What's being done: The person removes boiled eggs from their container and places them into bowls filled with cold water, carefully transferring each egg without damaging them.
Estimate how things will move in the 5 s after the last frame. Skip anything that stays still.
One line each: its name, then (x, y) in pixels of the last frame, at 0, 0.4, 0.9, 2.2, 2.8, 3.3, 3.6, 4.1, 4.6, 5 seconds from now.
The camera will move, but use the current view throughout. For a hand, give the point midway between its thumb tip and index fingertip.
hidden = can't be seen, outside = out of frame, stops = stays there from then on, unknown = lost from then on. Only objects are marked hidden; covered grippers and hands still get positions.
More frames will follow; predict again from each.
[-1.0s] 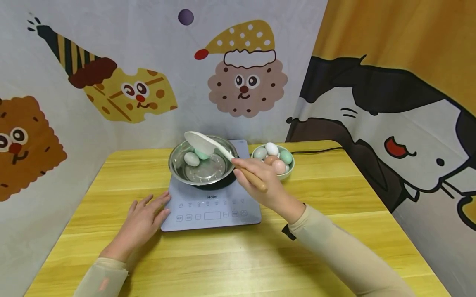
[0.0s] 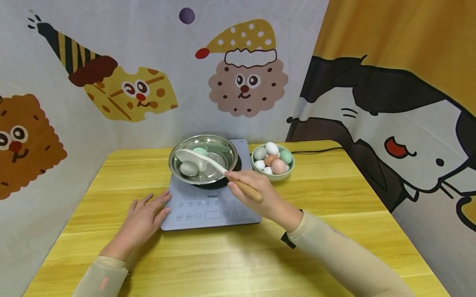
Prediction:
white slotted spoon with wooden handle: (219, 167) (224, 170) (233, 168) (319, 155) (324, 159) (324, 157) (322, 157) (255, 148) (222, 153) (218, 166)
pale grey egg: (189, 168) (190, 172) (189, 168) (274, 141) (279, 144) (262, 162) stops
mint green egg: (200, 152) (200, 152) (200, 152) (200, 152) (200, 152) (200, 152) (200, 152) (200, 152) (200, 152) (185, 169)
right hand: (228, 181) (239, 178) (254, 162) (338, 155) (343, 158) (341, 159) (339, 161) (267, 164) (228, 168) (229, 178)

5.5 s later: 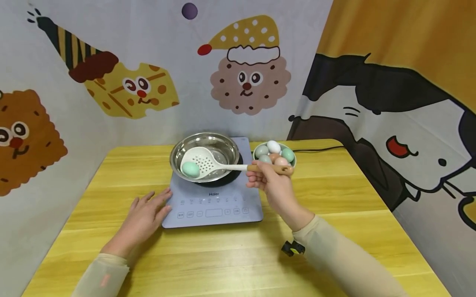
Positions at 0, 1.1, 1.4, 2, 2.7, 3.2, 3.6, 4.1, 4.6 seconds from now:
white slotted spoon with wooden handle: (235, 167) (332, 157) (337, 160) (333, 155) (315, 156) (318, 159) (350, 160) (349, 176) (349, 178)
mint green egg: (190, 169) (285, 142) (290, 145) (279, 149) stops
right hand: (254, 162) (352, 154) (358, 160) (349, 161) (324, 180) (324, 185) (364, 168) (373, 180) (370, 184)

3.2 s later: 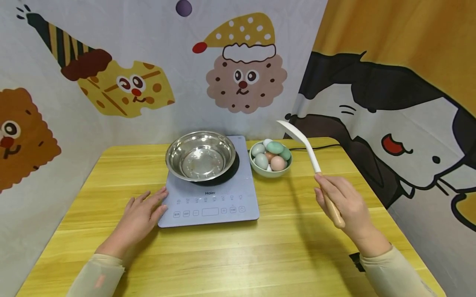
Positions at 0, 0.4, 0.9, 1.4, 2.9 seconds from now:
white slotted spoon with wooden handle: (313, 158) (344, 158) (344, 174) (344, 177) (336, 185)
left hand: (167, 200) (167, 200) (162, 206) (156, 208) unknown
right hand: (319, 183) (359, 167) (368, 178) (365, 182) unknown

